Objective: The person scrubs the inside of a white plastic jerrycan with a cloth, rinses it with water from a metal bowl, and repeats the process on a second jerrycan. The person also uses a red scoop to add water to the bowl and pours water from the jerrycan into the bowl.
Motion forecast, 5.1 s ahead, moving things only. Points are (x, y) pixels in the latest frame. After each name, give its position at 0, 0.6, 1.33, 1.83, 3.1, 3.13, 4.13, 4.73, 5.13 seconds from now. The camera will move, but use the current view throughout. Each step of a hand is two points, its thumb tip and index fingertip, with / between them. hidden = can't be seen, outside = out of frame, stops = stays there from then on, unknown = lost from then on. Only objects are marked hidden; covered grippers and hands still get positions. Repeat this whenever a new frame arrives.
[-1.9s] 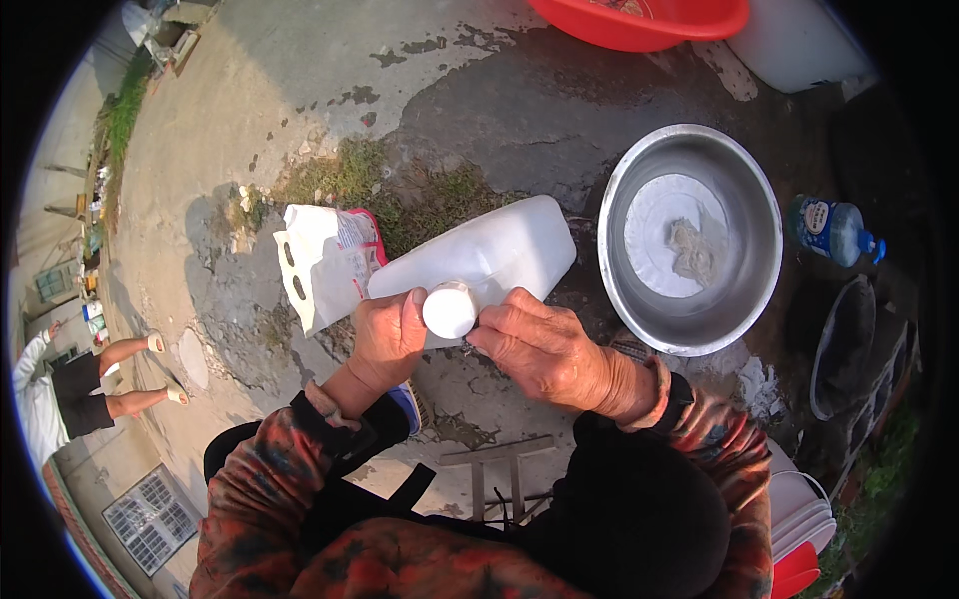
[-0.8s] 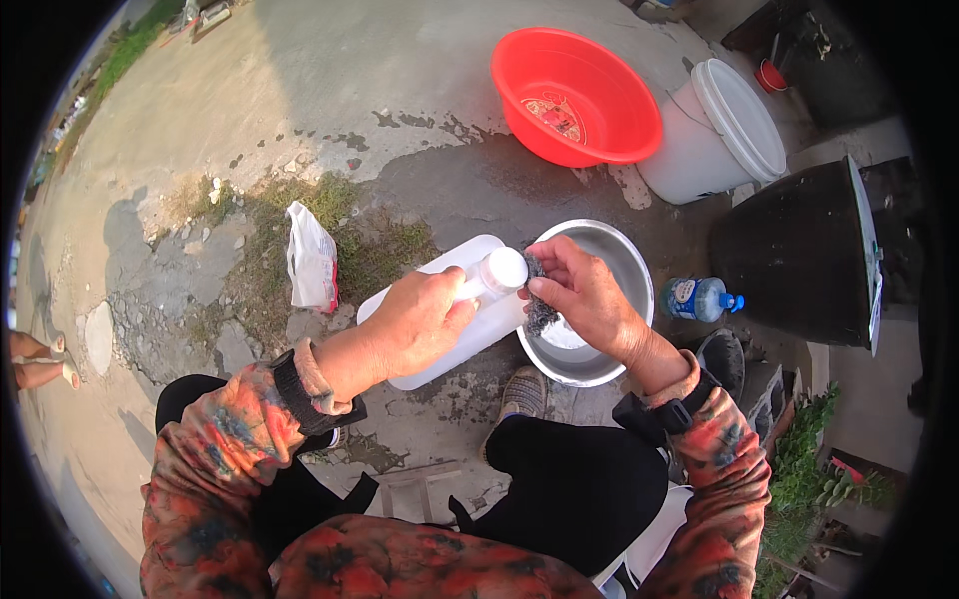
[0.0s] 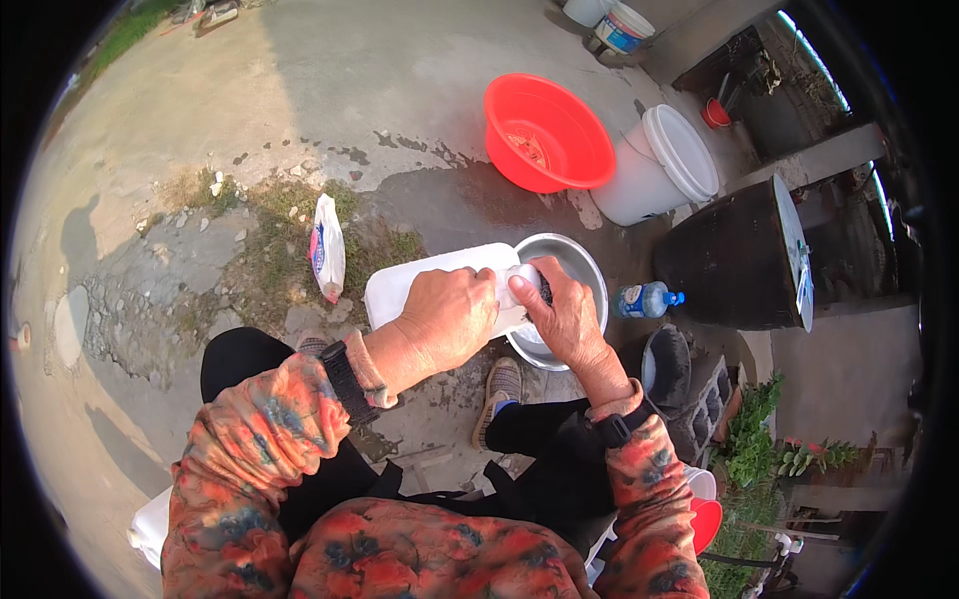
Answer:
white plastic jerrycan: (447, 292) (462, 309) (472, 345) (482, 361) (497, 354) (495, 350) (474, 320) (476, 320) (472, 296)
steel wool scrubber: (541, 283) (543, 289) hidden hidden (560, 260) (560, 260) hidden hidden (562, 269)
left hand: (491, 308)/(474, 289) (484, 288)/(495, 269) (490, 307)/(499, 294) (488, 310)/(494, 307) (511, 309)/(507, 302) (512, 307)/(508, 301) (519, 313)/(506, 309) (515, 312)/(504, 303) (517, 298)/(503, 289)
right hand: (516, 278)/(531, 270) (502, 307)/(518, 258) (518, 269)/(523, 272) (542, 255)/(518, 270) (567, 220)/(547, 260) (558, 229)/(545, 257) (517, 245)/(531, 253) (532, 225)/(535, 256) (562, 223)/(558, 254)

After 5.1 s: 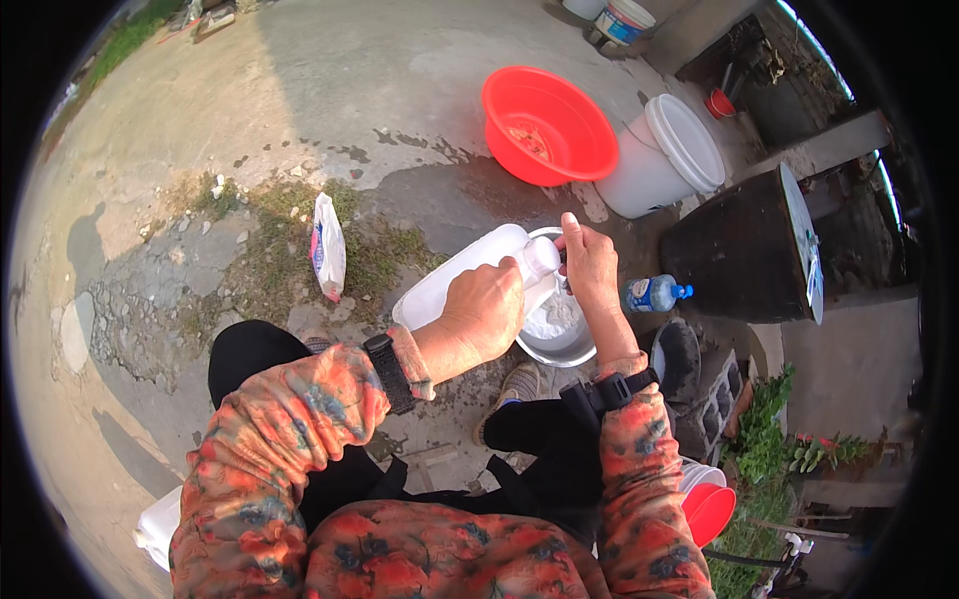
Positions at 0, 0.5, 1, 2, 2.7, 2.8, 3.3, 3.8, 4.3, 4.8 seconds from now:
white plastic jerrycan: (470, 292) (473, 293) (471, 328) (474, 347) (466, 361) (459, 366) stops
steel wool scrubber: (563, 262) (564, 256) (585, 269) (595, 269) (540, 273) hidden hidden hidden hidden hidden
left hand: (517, 293)/(502, 284) (518, 292)/(508, 285) (483, 329)/(507, 218) (492, 356)/(489, 254) (495, 351)/(489, 286) (493, 354)/(486, 292) (496, 352)/(479, 270) (499, 351)/(485, 278) (499, 356)/(475, 272) (497, 358)/(476, 281)
right hand: (562, 214)/(559, 247) (533, 258)/(553, 248) (556, 290)/(550, 254) (580, 246)/(566, 233) (535, 257)/(530, 265) (509, 275)/(516, 274) (524, 269)/(525, 272) (519, 269)/(525, 275) (512, 263)/(523, 271) (509, 258)/(516, 270)

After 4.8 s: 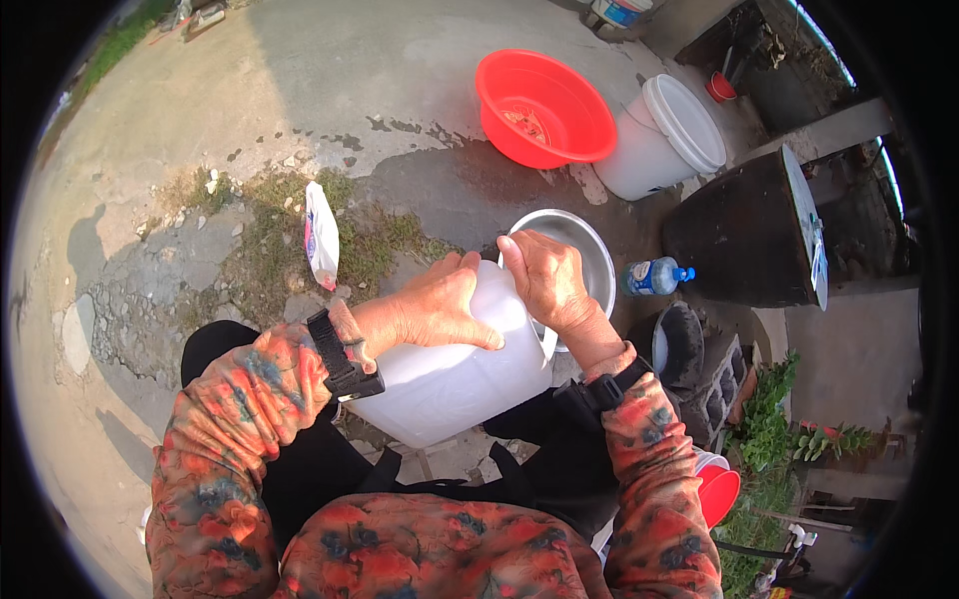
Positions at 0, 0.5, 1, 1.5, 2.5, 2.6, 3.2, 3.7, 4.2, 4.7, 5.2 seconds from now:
white plastic jerrycan: (454, 353) (451, 351) (450, 355) (451, 340) (448, 300) (448, 294) (442, 295) (434, 292) stops
steel wool scrubber: hidden hidden hidden hidden hidden hidden hidden (533, 243) (547, 262) (537, 252) (543, 252)
left hand: (491, 343)/(468, 264) (493, 347)/(469, 261) (490, 345)/(474, 268) (497, 338)/(470, 244) (488, 338)/(477, 226) (489, 333)/(478, 223) (483, 334)/(482, 234) (472, 326)/(484, 228) (475, 325)/(482, 227) (473, 331)/(479, 230) (469, 328)/(474, 229)
right hand: (500, 240)/(509, 252) (499, 232)/(519, 257) (498, 245)/(512, 259) (508, 224)/(523, 242) (548, 193)/(550, 225) (551, 194)/(553, 222) (553, 199)/(548, 229) (536, 239)/(530, 227) (546, 231)/(532, 224) (531, 241)/(541, 228) (532, 263)/(542, 236)

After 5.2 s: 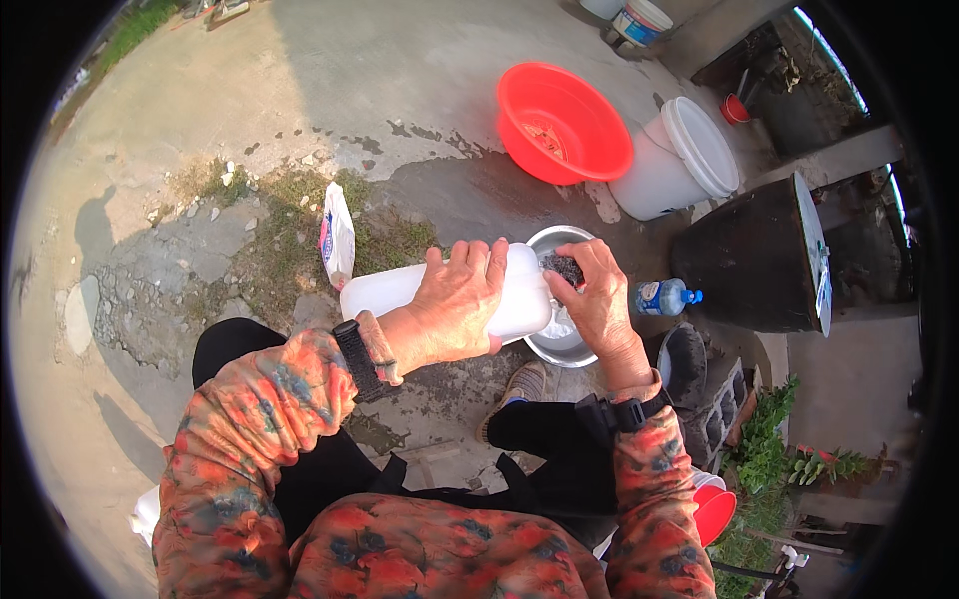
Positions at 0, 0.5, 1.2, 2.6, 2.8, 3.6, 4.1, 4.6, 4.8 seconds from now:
white plastic jerrycan: (447, 302) (454, 314) (445, 288) (452, 304) (453, 289) (469, 317) (460, 303) stops
steel wool scrubber: (562, 270) (552, 267) (578, 265) (553, 264) (571, 259) (569, 251) (565, 249) (562, 255) (598, 257)
left hand: (484, 340)/(496, 243) (489, 354)/(507, 262) (482, 328)/(498, 233) (489, 336)/(510, 249) (491, 319)/(499, 229) (501, 335)/(496, 236) (494, 328)/(495, 233) (490, 326)/(499, 233) (490, 319)/(492, 223)
right hand: (551, 280)/(561, 254) (553, 246)/(555, 258) (569, 250)/(560, 244) (558, 240)/(557, 240) (576, 242)/(569, 233) (574, 226)/(565, 231) (552, 247)/(552, 235) (560, 238)/(552, 234) (601, 235)/(580, 228)

